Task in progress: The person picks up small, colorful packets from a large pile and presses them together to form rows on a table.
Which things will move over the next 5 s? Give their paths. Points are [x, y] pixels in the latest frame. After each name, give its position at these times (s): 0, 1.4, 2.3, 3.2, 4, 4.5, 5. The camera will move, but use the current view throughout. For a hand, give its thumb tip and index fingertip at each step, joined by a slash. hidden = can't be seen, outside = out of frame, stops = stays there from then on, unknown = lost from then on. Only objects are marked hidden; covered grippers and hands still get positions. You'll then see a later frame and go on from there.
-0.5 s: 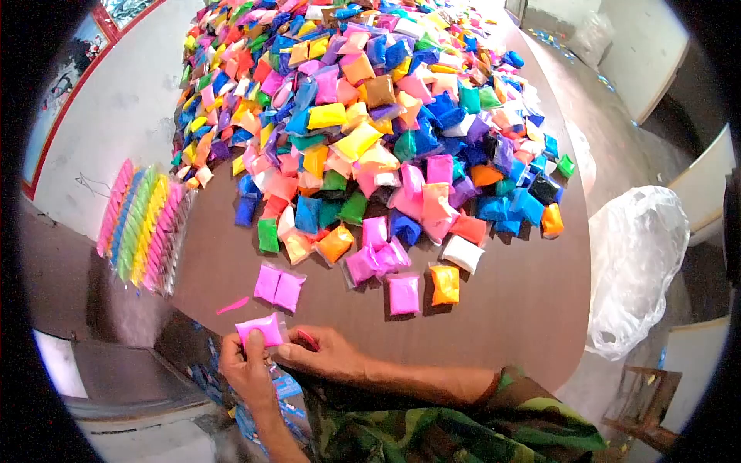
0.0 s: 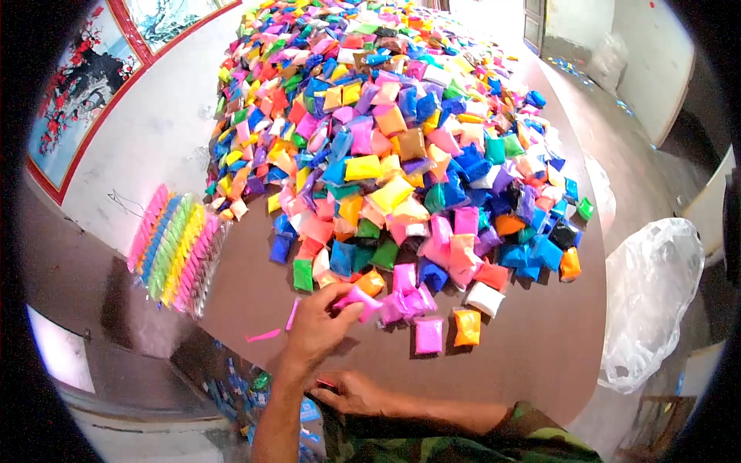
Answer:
pink clay packet: [359, 303] [389, 274] stops
small pink plastic tool: [328, 385] [329, 365] stops
pale yellow clay packet: hidden hidden [272, 158] [282, 233] [284, 249] stops
bright yellow clay packet: [362, 168] [372, 180] [329, 216] [329, 216] [329, 216] [320, 190] [260, 201]
left hand: [360, 305]/[354, 290] [400, 217]/[389, 159] [288, 160]/[271, 155] [291, 244]/[270, 206] [295, 242]/[286, 220] [326, 214]/[327, 192] [278, 192]/[267, 184]
right hand: [314, 392]/[311, 386] [310, 369]/[310, 383] stops

